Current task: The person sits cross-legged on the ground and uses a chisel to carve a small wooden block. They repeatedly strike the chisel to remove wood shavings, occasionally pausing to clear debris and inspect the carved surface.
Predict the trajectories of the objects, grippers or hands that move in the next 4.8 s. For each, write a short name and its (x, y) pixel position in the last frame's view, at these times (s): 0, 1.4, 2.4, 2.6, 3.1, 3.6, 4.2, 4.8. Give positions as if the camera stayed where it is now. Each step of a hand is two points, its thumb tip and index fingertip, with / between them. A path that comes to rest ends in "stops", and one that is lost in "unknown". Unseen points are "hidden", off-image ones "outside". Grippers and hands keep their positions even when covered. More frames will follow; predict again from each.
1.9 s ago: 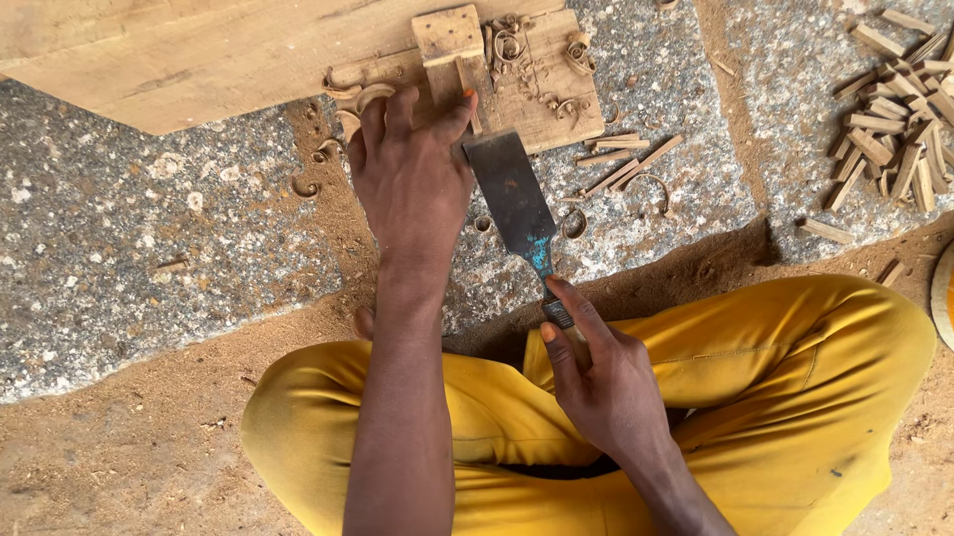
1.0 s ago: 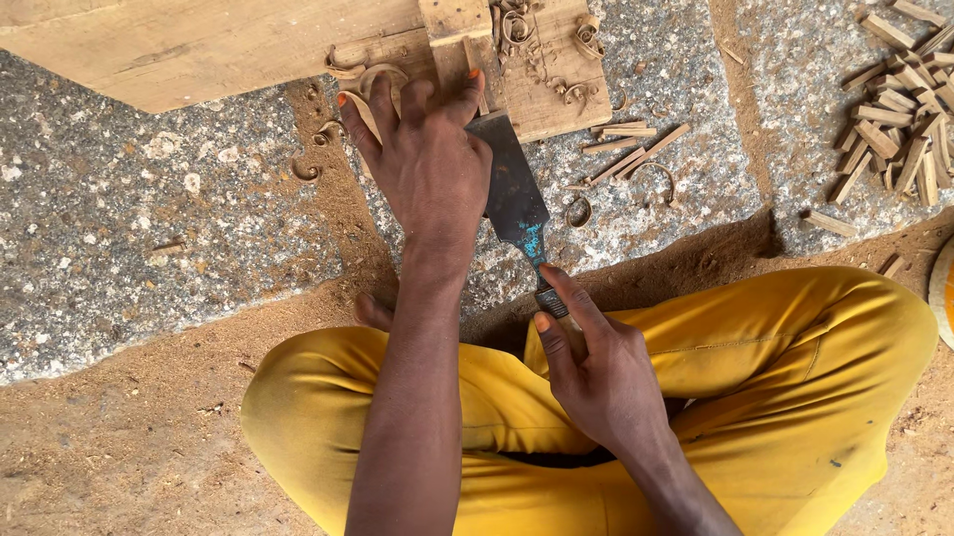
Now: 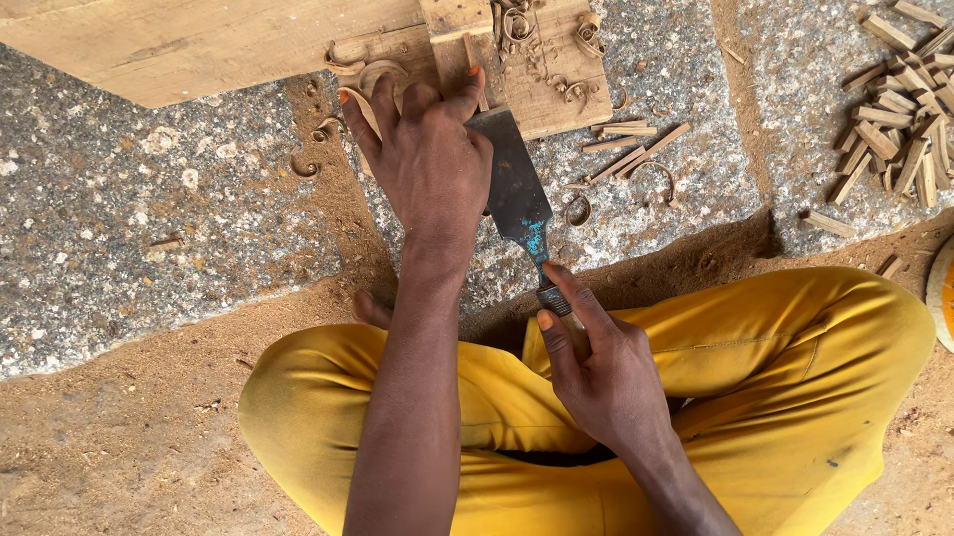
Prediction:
wide chisel with wooden handle: (535, 243) (536, 240) (540, 239) (545, 236) (538, 240) (504, 181) (490, 163) (590, 215)
left hand: (456, 127)/(473, 78) (457, 129)/(473, 79) (460, 126)/(471, 78) (459, 129)/(469, 80) (463, 129)/(482, 94) (611, 168)/(611, 190) (586, 95)/(616, 105) (438, 114)/(447, 48)
right hand: (543, 321)/(552, 267) (543, 320)/(553, 263) (547, 315)/(554, 262) (557, 308)/(563, 256) (545, 312)/(550, 252) (527, 289)/(533, 238) (502, 229)/(502, 175) (591, 289)/(601, 235)

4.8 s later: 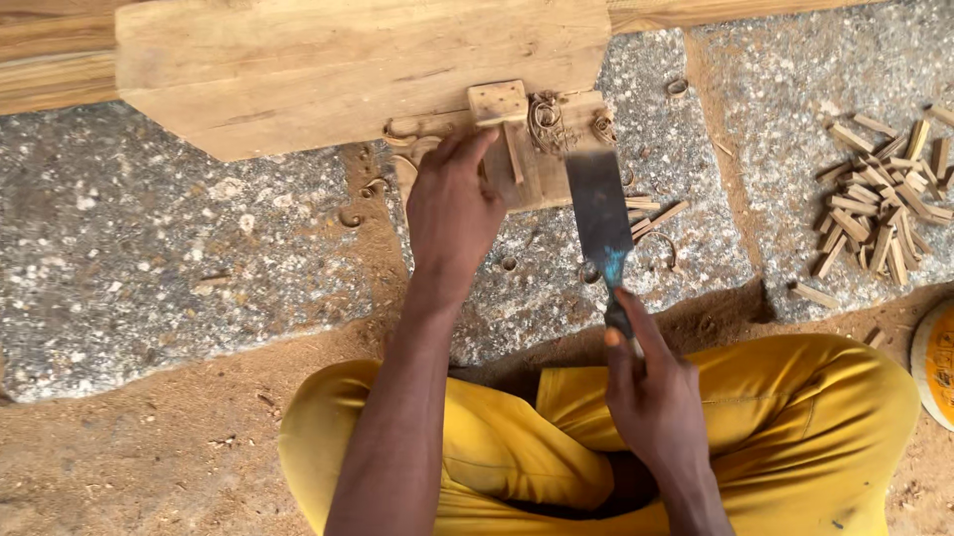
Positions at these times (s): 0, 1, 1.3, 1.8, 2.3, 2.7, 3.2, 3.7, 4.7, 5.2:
wide chisel with wooden handle: (611, 271) (556, 252) (541, 236) (534, 221) (607, 263) (582, 298) (591, 317) (610, 303) (597, 305) (585, 296)
left hand: (476, 179)/(489, 127) (496, 196)/(523, 164) (511, 188)/(520, 173) (489, 176)/(492, 136) (502, 186)/(515, 162) (501, 182)/(512, 169) (497, 193)/(514, 165) (494, 183)/(513, 164) (517, 181)/(519, 170) (499, 210)/(518, 165)
right hand: (613, 336)/(620, 289) (561, 316)/(565, 266) (543, 295)/(546, 251) (536, 281)/(544, 237) (610, 318)/(610, 283) (618, 342)/(595, 307) (634, 361)/(607, 325) (638, 353)/(622, 315) (611, 368)/(609, 328) (585, 369)/(597, 315)

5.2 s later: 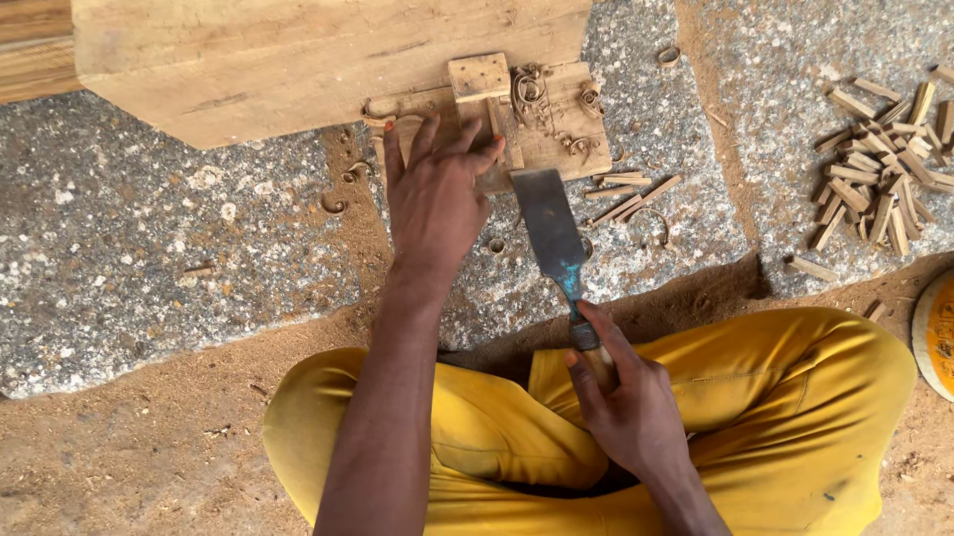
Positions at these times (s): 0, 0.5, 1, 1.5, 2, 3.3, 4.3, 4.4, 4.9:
wide chisel with wooden handle: (569, 283) (547, 273) (536, 261) (528, 243) (515, 205) (543, 251) (577, 225) (600, 231) (605, 290)
left hand: (482, 197)/(499, 150) (478, 186)/(497, 152) (500, 202)/(507, 199) (496, 204)/(500, 177) (479, 169)/(490, 133) (473, 172)/(505, 129) (478, 157)/(496, 113) (474, 166)/(506, 135) (486, 129)/(476, 94)
right hand: (571, 357)/(583, 302) (549, 346)/(560, 288) (535, 336)/(547, 271) (521, 317)/(534, 252) (509, 276)/(518, 215) (544, 325)/(553, 270) (568, 291)/(584, 243) (594, 305)/(606, 256) (607, 359)/(618, 314)

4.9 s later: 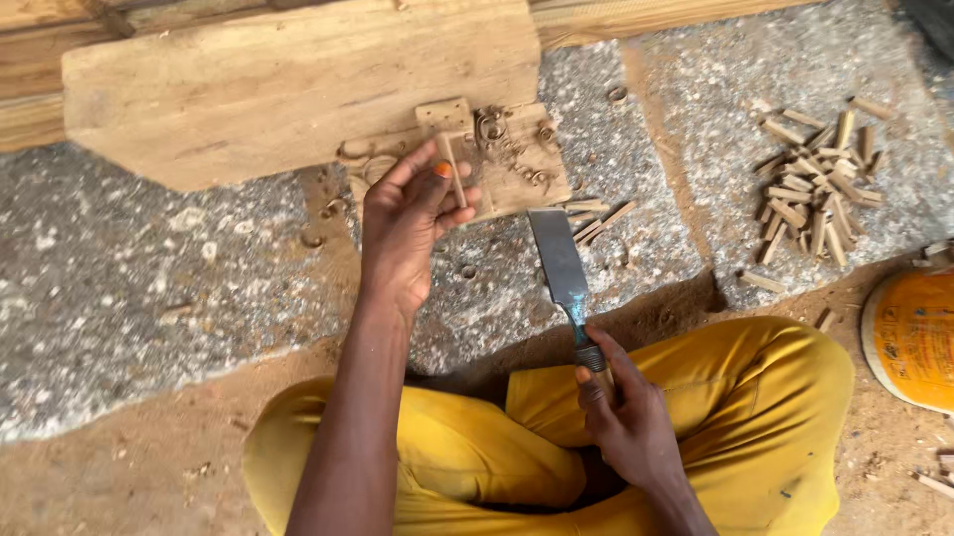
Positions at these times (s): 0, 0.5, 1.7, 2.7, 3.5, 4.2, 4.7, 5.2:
wide chisel with wooden handle: (575, 310) (684, 298) (851, 272) (828, 266) (827, 269) (818, 268) stops
small wooden stick: (453, 171) (452, 153) (586, 227) (588, 116) (591, 98) (618, 113) (585, 127) (626, 153)
bunch of curly wood shavings: (508, 141) (508, 141) (508, 141) (510, 121) (509, 123) (554, 119) (586, 116) (583, 125)
left hand: (451, 167)/(441, 136) (458, 171)/(427, 124) (566, 247)/(560, 245) (567, 139)/(554, 140) (580, 120)/(572, 116) (616, 127)/(611, 129) (585, 151)/(579, 148) (612, 180)/(605, 167)
right hand: (580, 375)/(589, 332) (689, 374)/(686, 327) (820, 320)/(843, 297) (807, 323)/(830, 300) (803, 319)/(835, 299) (793, 322)/(819, 304) stops

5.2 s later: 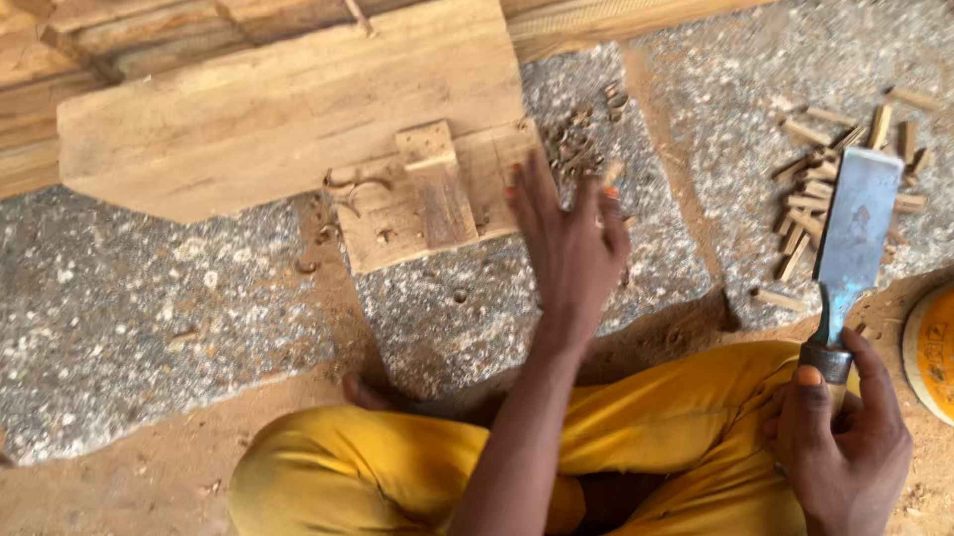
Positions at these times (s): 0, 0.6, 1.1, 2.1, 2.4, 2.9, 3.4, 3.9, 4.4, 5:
wide chisel with wooden handle: (835, 305) (839, 310) (837, 307) (845, 310) (836, 312) (829, 315) (828, 310) (870, 312) (914, 335) (949, 352)
small wooden stick: (610, 177) (595, 228) (676, 193) (680, 229) (566, 268) (594, 258) (589, 244) stops
left hand: (603, 202)/(597, 187) (600, 231)/(606, 216) (673, 215)/(685, 183) (671, 236)/(677, 222) (561, 287)/(566, 273) (554, 266)/(561, 262) (572, 224)/(580, 219) (596, 213)/(591, 210) (597, 251)/(591, 214) (764, 291)/(779, 277)
right hand: (805, 366)/(842, 340) (800, 372)/(844, 344) (800, 369)/(847, 339) (807, 375)/(853, 345) (801, 377)/(845, 345) (794, 377)/(842, 343) (797, 373)/(836, 339) (838, 378)/(861, 343) (869, 400)/(889, 357) (898, 410)/(914, 367)

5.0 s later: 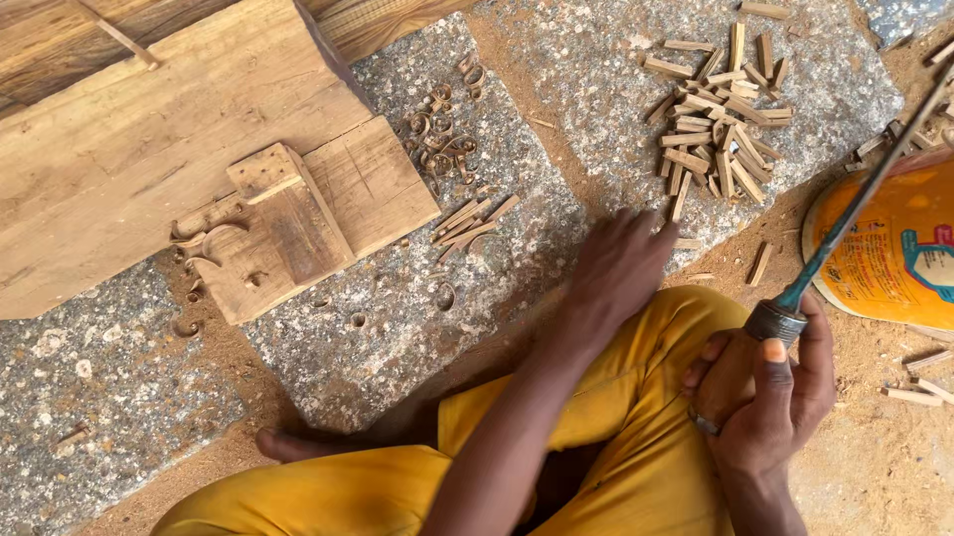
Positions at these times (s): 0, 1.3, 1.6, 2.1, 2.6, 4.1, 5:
wide chisel with wooden handle: (806, 274) (745, 267) (736, 267) (750, 265) (717, 254) (726, 264) (733, 264)
small wooden stick: hidden (335, 235) (334, 244) (315, 243) (298, 264) (303, 261) (293, 219)
left hand: (656, 243)/(668, 225) (357, 256)/(340, 234) (352, 261)/(334, 248) (341, 259)/(306, 236) (306, 271)/(275, 236) (309, 260)/(284, 241) (292, 248)/(301, 241)
right hand: (773, 341)/(782, 294) (726, 325)/(744, 280) (720, 327)/(736, 283) (732, 332)/(743, 292) (709, 311)/(722, 263) (709, 323)/(731, 278) (717, 324)/(735, 282)

